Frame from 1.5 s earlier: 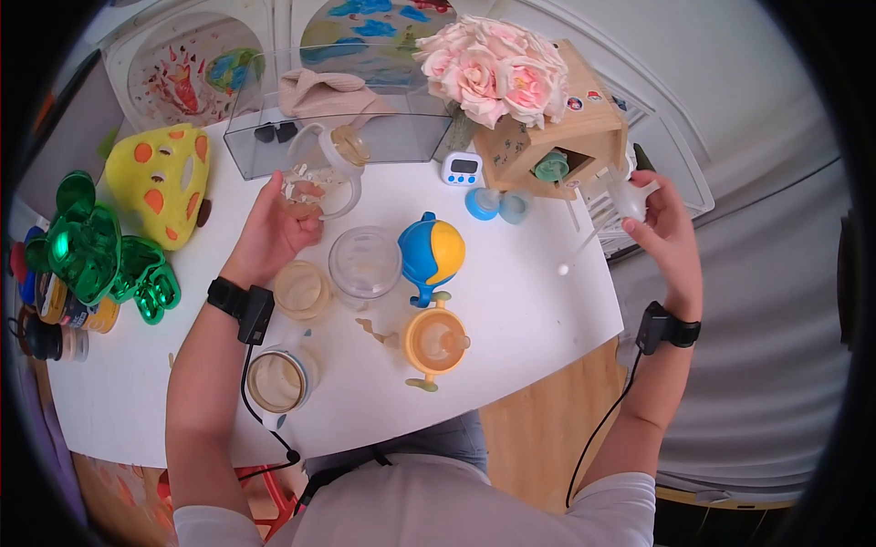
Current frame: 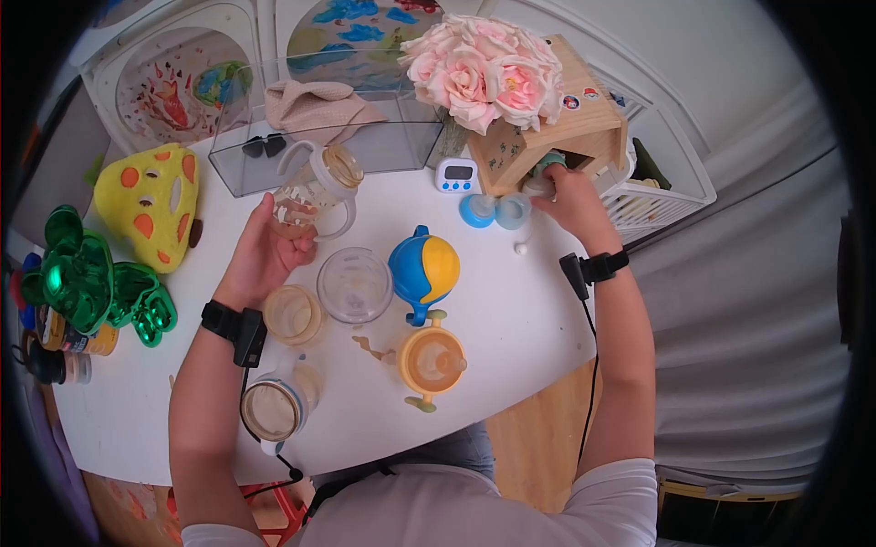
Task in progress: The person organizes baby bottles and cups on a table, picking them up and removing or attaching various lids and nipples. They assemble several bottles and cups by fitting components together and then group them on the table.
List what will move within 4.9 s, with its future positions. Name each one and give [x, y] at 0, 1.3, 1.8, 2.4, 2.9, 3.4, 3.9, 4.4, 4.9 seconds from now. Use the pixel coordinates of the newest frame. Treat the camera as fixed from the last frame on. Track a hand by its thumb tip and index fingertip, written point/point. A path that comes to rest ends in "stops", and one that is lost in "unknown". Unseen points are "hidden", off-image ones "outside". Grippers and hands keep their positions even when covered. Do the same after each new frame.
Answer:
clear printed bottle with gray handles: [316, 189] [283, 160] [316, 212] [372, 412] [363, 390] [358, 388] [358, 388] [368, 372] [366, 362]
amber bottle with white and blue handles: [278, 406] [278, 406] [278, 406] [278, 406] [278, 406] [278, 398] [286, 398] [295, 382] [295, 385]
left hand: [266, 190]/[309, 205] [228, 193]/[278, 166] [181, 381]/[231, 191] [270, 295]/[284, 269] [209, 331]/[218, 287] [307, 449]/[255, 375] [306, 425]/[284, 382] [309, 410]/[273, 358] [312, 409]/[258, 337]
right hand: [536, 202]/[548, 176] [527, 197]/[531, 162] [388, 311]/outside [427, 436]/[320, 436] [380, 416]/[333, 414] [484, 386]/[492, 334] [408, 466]/[383, 453] [394, 457]/[362, 428] [396, 463]/[392, 431]

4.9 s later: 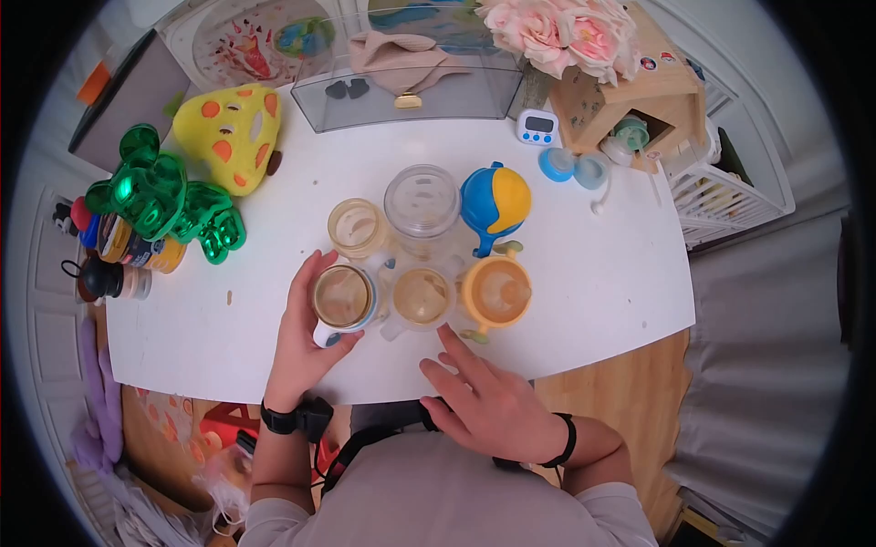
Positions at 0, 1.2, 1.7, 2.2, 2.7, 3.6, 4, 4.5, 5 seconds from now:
blue and yellow straw lid with handles: [495, 201] [495, 200] [504, 128] [471, 101] [465, 133] [444, 124] [455, 132] [461, 134] [467, 114]
frosted plastic bottle body: hidden hidden [466, 152] [421, 124] [411, 136] [391, 134] [400, 140] [405, 139] [396, 140]
left hand: [359, 332]/[320, 252] [294, 233]/[302, 195] [382, 135]/[411, 136] [401, 163]/[407, 117] [393, 148]/[400, 117] [369, 125]/[399, 138] [372, 136]/[394, 134] [395, 169]/[392, 124] [348, 121]/[397, 131]
right hand: [431, 401]/[434, 364] [494, 225]/[498, 167] [503, 151]/[506, 99] [473, 103]/[469, 79] [458, 117]/[451, 124] [437, 158]/[436, 95] [443, 139]/[443, 113] [449, 139]/[446, 115] [459, 133]/[458, 90]

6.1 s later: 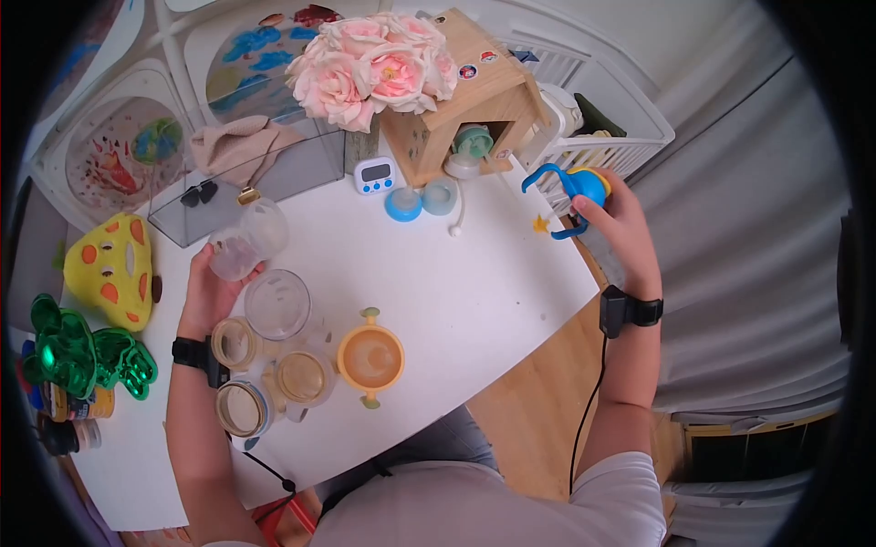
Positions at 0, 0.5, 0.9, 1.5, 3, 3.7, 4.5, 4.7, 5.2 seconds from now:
blue and yellow straw lid with handles: [582, 190] [542, 188] [538, 182] [519, 184] hidden [496, 183] stops
frosted plastic bottle body: [248, 241] [250, 242] [250, 243] [250, 243] [255, 196] [333, 275] [332, 285] stops
yellow straw lid with green handles: [370, 358] [370, 358] [370, 358] [370, 358] [370, 358] [370, 358] [370, 358] [370, 358] [386, 373]
left hand: [205, 241]/[242, 234] [206, 245]/[243, 240] [207, 243]/[243, 236] [207, 245]/[243, 240] [187, 233]/[222, 207] [214, 247]/[252, 237] [213, 255]/[254, 244] [215, 255]/[253, 245] [221, 260]/[254, 247]
right hand: [574, 199]/[579, 177] [546, 174]/[537, 187] [542, 163]/[535, 178] [526, 160]/[522, 179] [291, 206]/[267, 128] [371, 290]/[318, 234] [411, 280]/[382, 253] [407, 390]/[376, 322] [404, 398]/[382, 350]

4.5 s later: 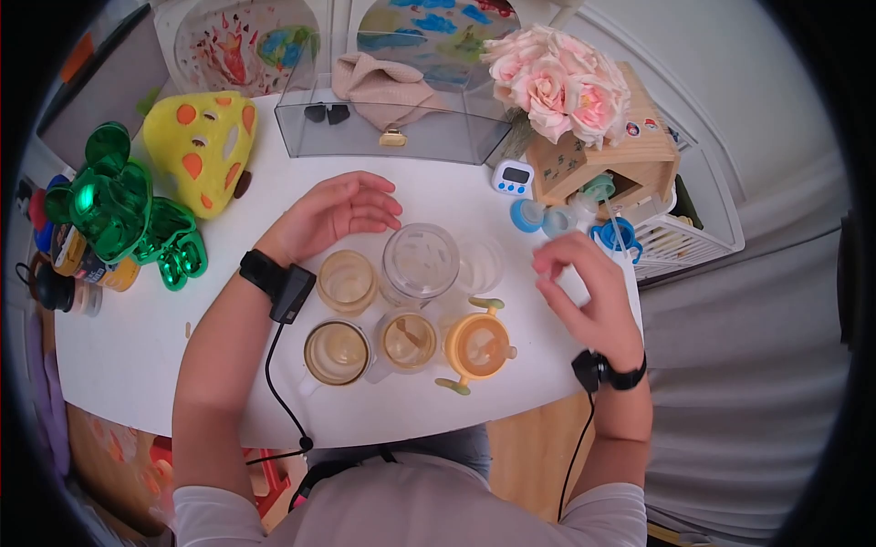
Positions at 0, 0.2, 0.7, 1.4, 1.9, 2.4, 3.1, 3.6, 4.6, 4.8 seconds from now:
yellow straw lid with green handles: [479, 346] [479, 346] [488, 364] [568, 194] [416, 136] [428, 100] [409, 69] [366, 47] [486, 100] [514, 126]
clear amber wide-neck bottle body: [453, 343] [453, 343] [464, 356] [507, 199] [377, 177] [367, 135] [322, 131] [289, 149] [348, 188] [351, 206]
left hand: [353, 179]/[392, 188] [354, 180]/[391, 189] [359, 187]/[391, 191] [362, 189]/[391, 187] [360, 177]/[376, 147] [318, 116]/[360, 106] [237, 90]/[320, 96] [245, 78]/[330, 121] [278, 102]/[370, 185] [282, 112]/[370, 237]
right hand: [546, 289]/[539, 256] [512, 387]/[519, 316] [494, 393]/[508, 343] [553, 213]/[576, 160] [404, 167]/[427, 132] [404, 125]/[416, 94] [348, 118]/[412, 61] [388, 154]/outside [465, 192]/outside [483, 258]/outside

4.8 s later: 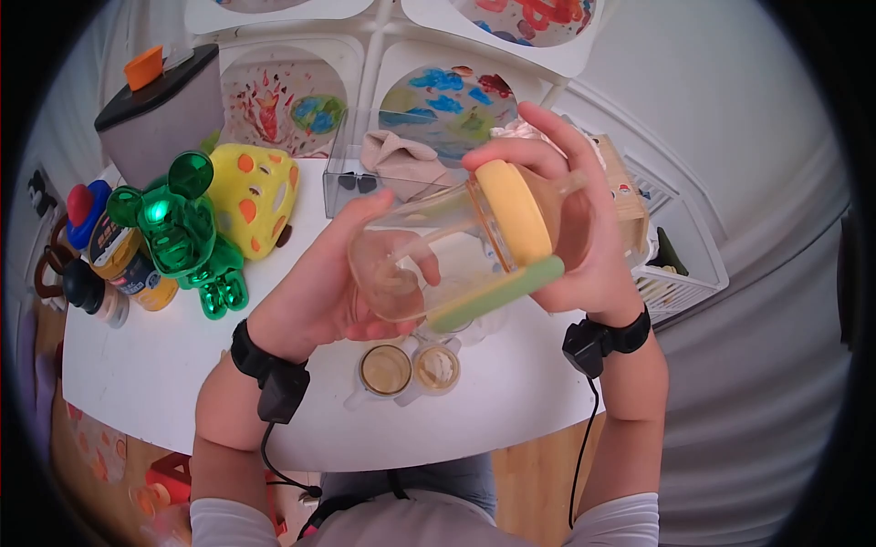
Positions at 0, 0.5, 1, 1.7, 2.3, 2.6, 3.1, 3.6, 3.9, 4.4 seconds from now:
yellow straw lid with green handles: [521, 212] [533, 168] [532, 187] [685, 297] [599, 311] [586, 300] stops
clear amber wide-neck bottle body: [422, 254] [438, 199] [424, 238] [364, 186] [365, 190] [363, 190] [368, 195] [389, 204] [452, 262] [551, 366]
left hand: [373, 186]/[429, 276] [442, 288]/[415, 159] [366, 183]/[431, 220] [320, 146]/[381, 203] [333, 148]/[389, 204] [333, 150]/[389, 203] [338, 155]/[394, 206] [353, 165]/[409, 208] [455, 293]/[436, 233] [421, 267]/[426, 243]
right hand: [507, 280]/[519, 106] [506, 212]/[539, 102] [514, 244]/[535, 108] [689, 321]/[695, 258] [589, 312]/[607, 304] [574, 299]/[603, 293] [574, 297]/[597, 293] [618, 293]/[624, 285] [557, 307]/[583, 211] [560, 392]/[606, 301]

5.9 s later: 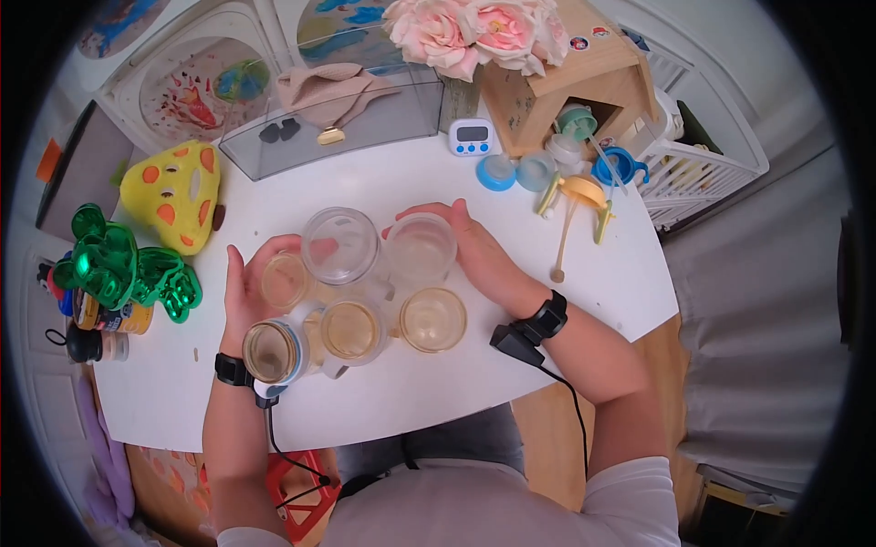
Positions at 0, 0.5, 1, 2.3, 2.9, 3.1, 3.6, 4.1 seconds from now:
left hand: [232, 239]/[309, 241] [231, 244]/[315, 243] [231, 244]/[316, 244] [215, 254]/[281, 231] [214, 253]/[287, 239] [211, 253]/[279, 236] [215, 257]/[285, 243] [225, 256]/[289, 246]
right hand: [460, 196]/[400, 222] [454, 264]/[425, 185] [465, 331]/[431, 197] [460, 215]/[464, 204] [462, 214]/[457, 186] [483, 224]/[459, 185] [459, 206]/[445, 187] [458, 212]/[448, 189]

